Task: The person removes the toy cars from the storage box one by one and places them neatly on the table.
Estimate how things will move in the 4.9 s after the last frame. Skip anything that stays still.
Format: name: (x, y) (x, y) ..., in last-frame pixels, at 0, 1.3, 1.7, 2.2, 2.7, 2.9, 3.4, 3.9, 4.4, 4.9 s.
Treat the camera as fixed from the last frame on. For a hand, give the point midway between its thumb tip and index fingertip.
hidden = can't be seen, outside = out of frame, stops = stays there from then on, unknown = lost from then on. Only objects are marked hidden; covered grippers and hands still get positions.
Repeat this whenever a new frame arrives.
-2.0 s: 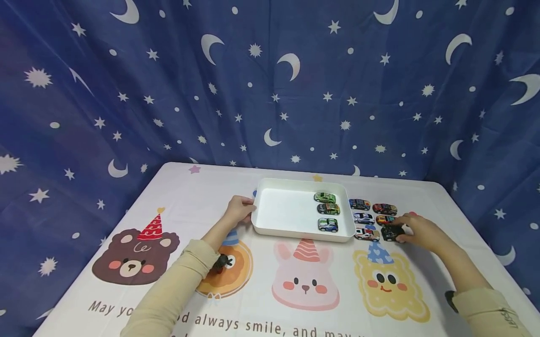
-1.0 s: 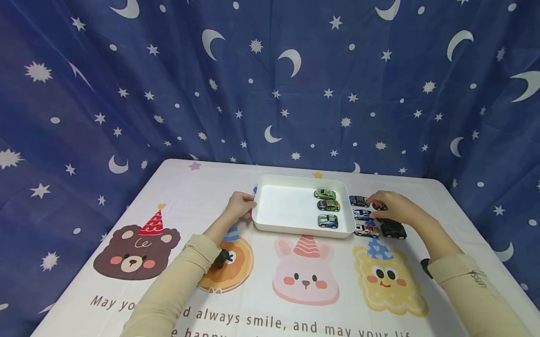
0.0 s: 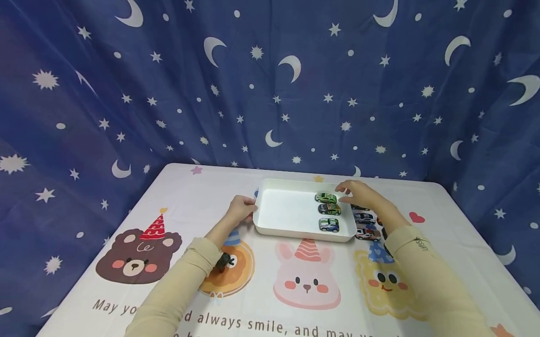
light green toy car: (326, 198) (324, 197) (324, 195) (330, 192) (346, 193) (354, 194) (377, 199) (398, 206) (413, 209) (412, 209)
right hand: (337, 197) (324, 199) (324, 197) (330, 194) (344, 195) (352, 197) (375, 201) (394, 208) (409, 211) (413, 212)

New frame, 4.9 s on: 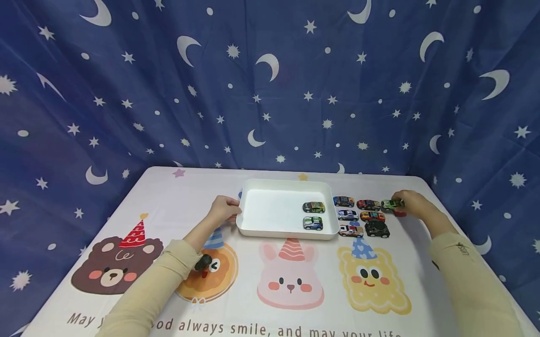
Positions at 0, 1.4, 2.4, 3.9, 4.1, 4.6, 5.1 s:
right hand: (394, 207) (387, 201) (348, 199) (312, 205) stops

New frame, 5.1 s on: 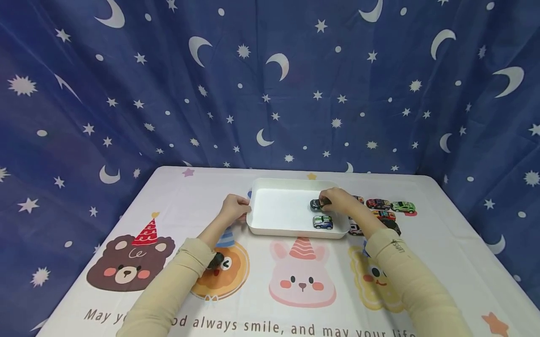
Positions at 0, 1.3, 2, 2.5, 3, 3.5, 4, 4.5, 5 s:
dark green and orange toy car: (321, 204) (339, 206) (362, 209) (380, 213) (399, 213) (410, 213) (407, 216) stops
right hand: (320, 208) (337, 209) (361, 211) (378, 216) (397, 216) (411, 215) (408, 218) (406, 220) (400, 216)

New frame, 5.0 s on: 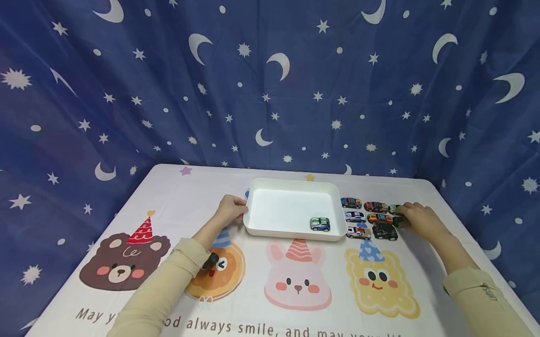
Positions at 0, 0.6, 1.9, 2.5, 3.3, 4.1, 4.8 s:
right hand: (397, 219) (384, 218) (333, 215) (320, 215) (314, 224) (314, 225) (318, 219)

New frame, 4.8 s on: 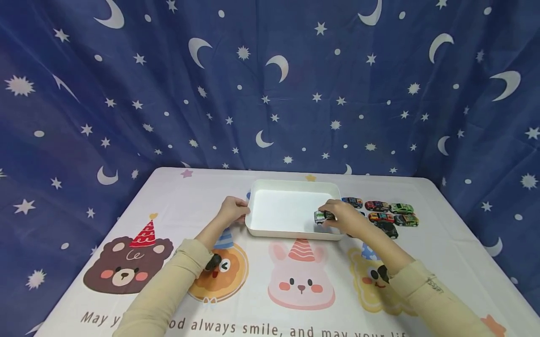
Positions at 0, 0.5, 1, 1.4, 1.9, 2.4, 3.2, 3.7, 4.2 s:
white, blue and green toy car: (325, 217) (337, 218) (362, 221) (381, 221) (402, 223) (412, 226) (410, 231) (410, 232) hidden
right hand: (320, 219) (333, 218) (357, 222) (375, 223) (394, 225) (404, 228) (406, 234) (401, 227) unknown

